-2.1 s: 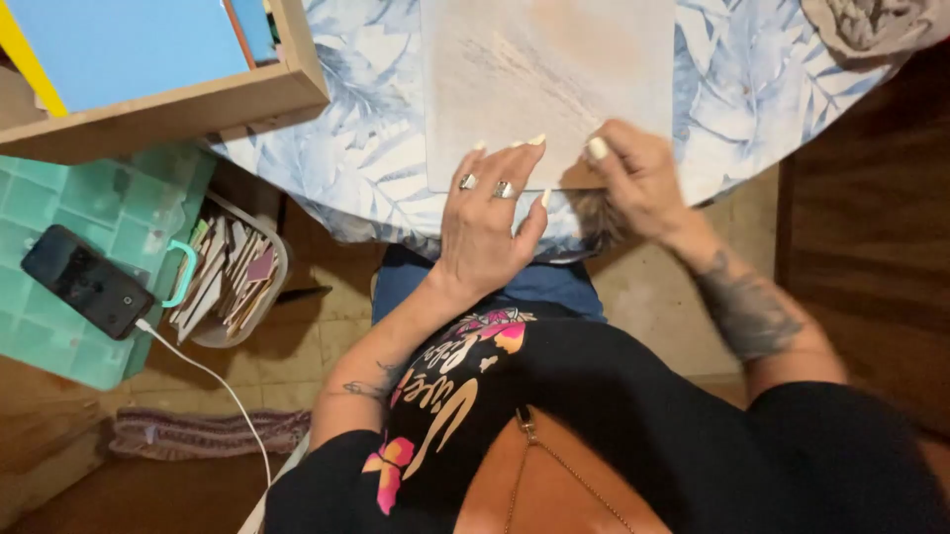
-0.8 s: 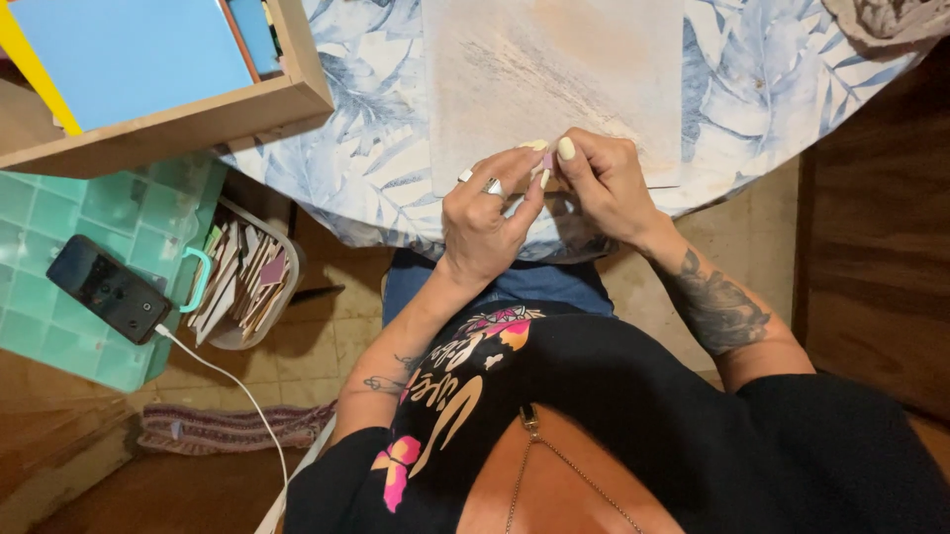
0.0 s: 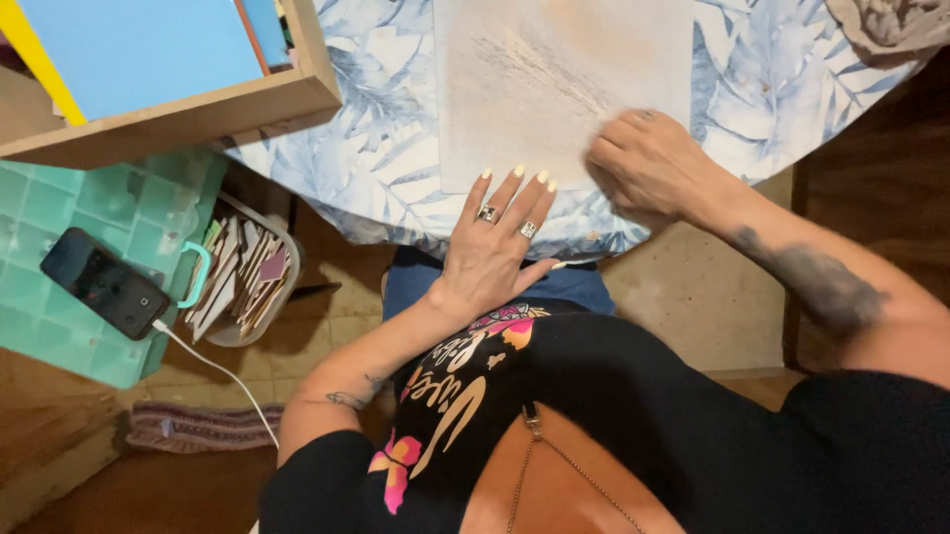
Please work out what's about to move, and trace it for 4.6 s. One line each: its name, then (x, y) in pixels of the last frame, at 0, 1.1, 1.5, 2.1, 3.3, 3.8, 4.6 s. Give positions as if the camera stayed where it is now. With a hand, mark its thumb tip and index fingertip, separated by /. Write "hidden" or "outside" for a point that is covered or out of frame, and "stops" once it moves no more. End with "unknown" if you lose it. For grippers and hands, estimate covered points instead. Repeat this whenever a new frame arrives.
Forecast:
left hand: (560, 259)/(554, 191) (559, 260)/(546, 189) (561, 252)/(548, 189) (561, 254)/(547, 191) (573, 251)/(546, 191) (561, 187)/(564, 146) (560, 243)/(549, 190)
right hand: (594, 163)/(604, 161) (564, 155)/(583, 157) (481, 118)/(499, 119) (537, 131)/(551, 135) (692, 158)/(690, 159) (572, 158)/(564, 175) (628, 162)/(637, 166)

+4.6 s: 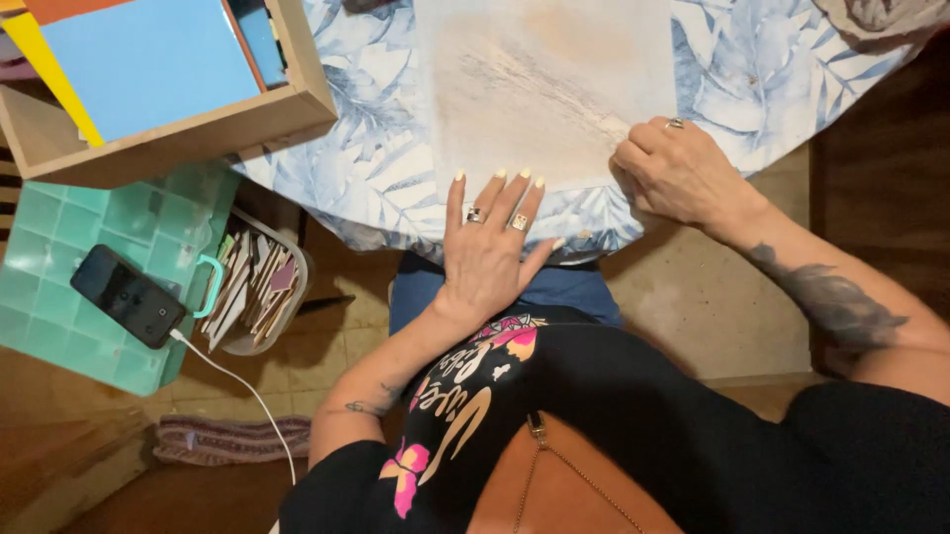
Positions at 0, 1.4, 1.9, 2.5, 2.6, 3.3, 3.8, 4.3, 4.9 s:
small mauve mosaic tile: hidden hidden hidden (536, 154) (535, 157) (535, 166) hidden hidden (506, 105)
left hand: (555, 238)/(541, 186) (552, 252)/(535, 185) (550, 255)/(536, 183) (525, 182)/(528, 136) (525, 175)/(528, 134) (527, 184)/(532, 152) (537, 235)/(524, 181) (539, 246)/(524, 181) (490, 128)/(502, 82)
right hand: (622, 158)/(632, 162) (615, 158)/(624, 160) (570, 152)/(587, 155) (544, 153)/(539, 171) (542, 151)/(534, 170) (544, 154)/(534, 180) (610, 161)/(623, 164) (489, 120)/(516, 127) (516, 94)/(515, 121)

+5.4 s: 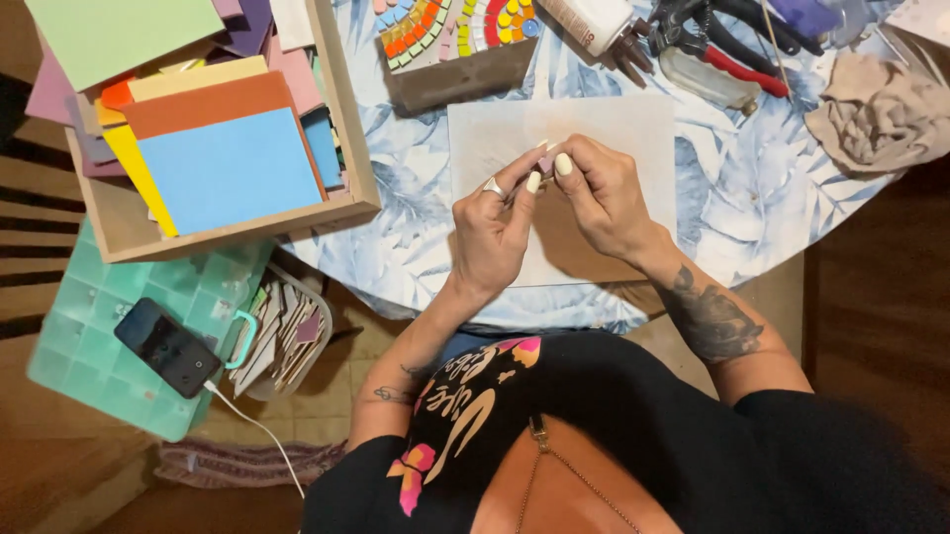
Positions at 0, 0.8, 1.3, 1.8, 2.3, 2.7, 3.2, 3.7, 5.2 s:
small mauve mosaic tile: (545, 165) (551, 243) hidden hidden hidden hidden (553, 260) (551, 272) (536, 266)
left hand: (526, 186)/(536, 153) (545, 260)/(551, 240) (550, 334)/(539, 280) (549, 339)/(538, 280) (547, 338)/(537, 279) (560, 295)/(560, 251) (549, 281)/(553, 256) (547, 282)/(549, 266) (528, 287)/(531, 253)
right hand: (558, 153)/(544, 176) (557, 231)/(559, 251) (536, 251)/(547, 246) (621, 265)/(625, 260) (597, 254)/(603, 249) (571, 257)/(567, 267) (560, 244)/(565, 265) (554, 264)/(558, 279) (545, 258)/(538, 271)

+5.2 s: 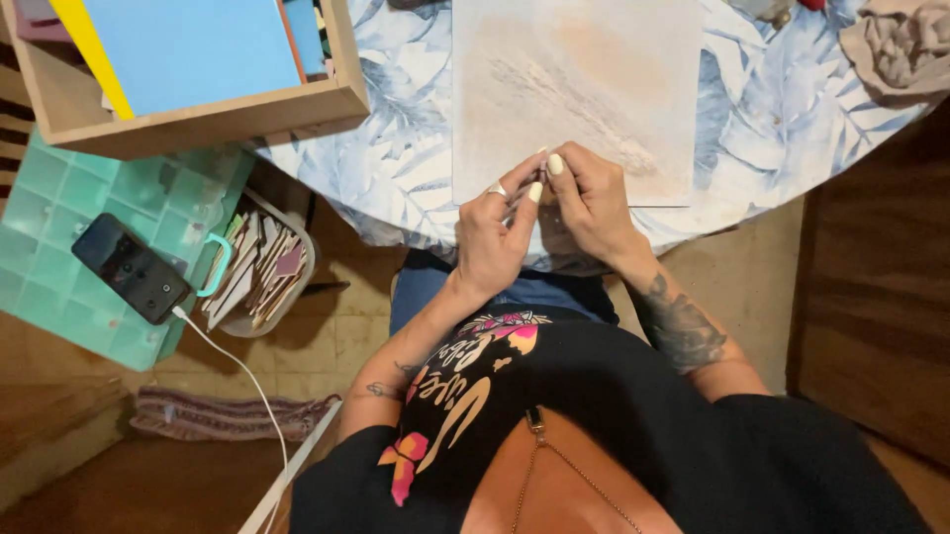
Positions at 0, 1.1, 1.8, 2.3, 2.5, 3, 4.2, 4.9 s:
left hand: (533, 191)/(539, 152) (536, 196)/(542, 166) (541, 204)/(539, 174) (555, 267)/(545, 210) (553, 269)/(545, 208) (555, 265)/(544, 207) (552, 266)/(549, 208) (560, 270)/(547, 207)
right hand: (553, 160)/(544, 179) (549, 166)/(550, 192) (557, 173)/(559, 196) (550, 178)/(564, 175) (488, 123)/(506, 130) (509, 139)/(520, 136) (606, 193)/(616, 193) (629, 212)/(634, 207)

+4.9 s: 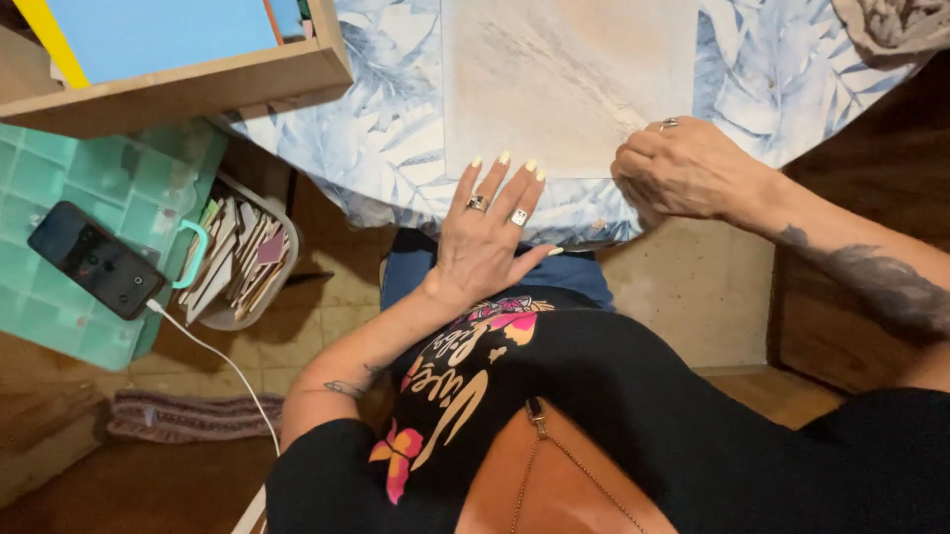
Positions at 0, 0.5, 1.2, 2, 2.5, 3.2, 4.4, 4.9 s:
small mauve mosaic tile: hidden (553, 156) hidden hidden (553, 148) (564, 96) outside outside
left hand: (558, 244)/(544, 179) (537, 196)/(549, 146) (549, 233)/(540, 182) (556, 213)/(551, 158) (552, 190)/(554, 126) (554, 148)/(557, 73) outside outside
right hand: (626, 182)/(631, 177) (560, 151)/(553, 174) (612, 163)/(625, 166) (615, 159)/(619, 156) (563, 141)/(553, 169) (555, 110)/(567, 120) outside outside

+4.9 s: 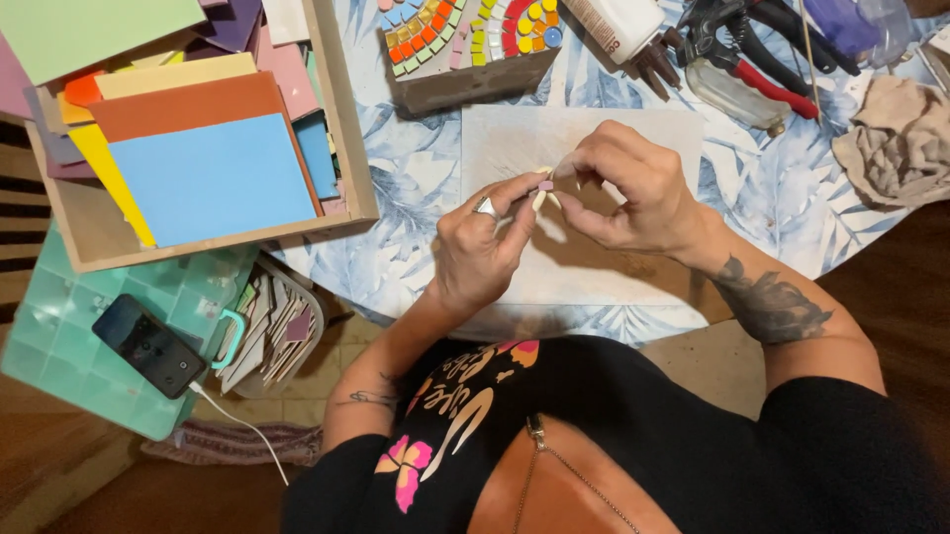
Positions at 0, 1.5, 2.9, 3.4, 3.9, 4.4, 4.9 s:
small mauve mosaic tile: (546, 185) outside outside outside hidden hidden hidden
left hand: (528, 202)/(538, 179) (514, 196)/(516, 169) stops
right hand: (551, 187)/(569, 177) outside outside outside outside stops

